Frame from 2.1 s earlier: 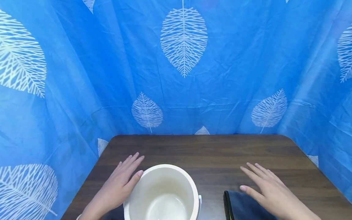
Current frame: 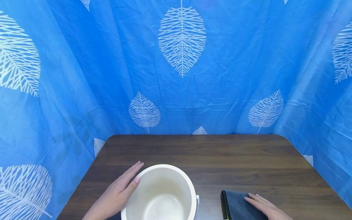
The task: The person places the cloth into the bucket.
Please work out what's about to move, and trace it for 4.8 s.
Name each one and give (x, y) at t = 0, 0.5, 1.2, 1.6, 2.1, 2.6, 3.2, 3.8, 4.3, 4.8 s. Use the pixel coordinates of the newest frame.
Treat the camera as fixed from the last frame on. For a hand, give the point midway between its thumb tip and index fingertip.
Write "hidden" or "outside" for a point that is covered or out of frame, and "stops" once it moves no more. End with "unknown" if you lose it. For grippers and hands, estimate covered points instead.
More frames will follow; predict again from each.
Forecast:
dark gray cloth with black trim: (245, 207) (245, 207) (245, 208) (244, 209) (244, 207) (243, 201) (241, 195) (240, 191) (235, 186) (232, 181)
right hand: (249, 211) (251, 210) (251, 213) (251, 215) (250, 210) (251, 202) (249, 193) (248, 188) (245, 182) (242, 176)

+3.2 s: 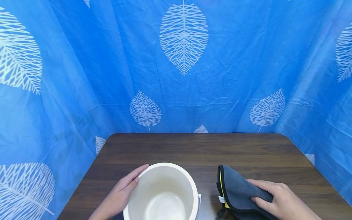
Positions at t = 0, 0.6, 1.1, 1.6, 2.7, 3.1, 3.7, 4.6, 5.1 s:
dark gray cloth with black trim: (243, 194) (242, 189) (238, 185) (234, 180) (223, 175) (211, 176) (193, 178) (169, 182) (162, 188)
right hand: (251, 192) (250, 186) (247, 181) (244, 175) (231, 169) (219, 168) (203, 169) (179, 173) (170, 179)

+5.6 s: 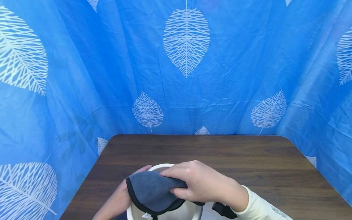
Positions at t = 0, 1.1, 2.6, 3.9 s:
dark gray cloth with black trim: (159, 191) (161, 199) (163, 206) (169, 209)
right hand: (167, 184) (166, 194) (163, 199) (171, 190)

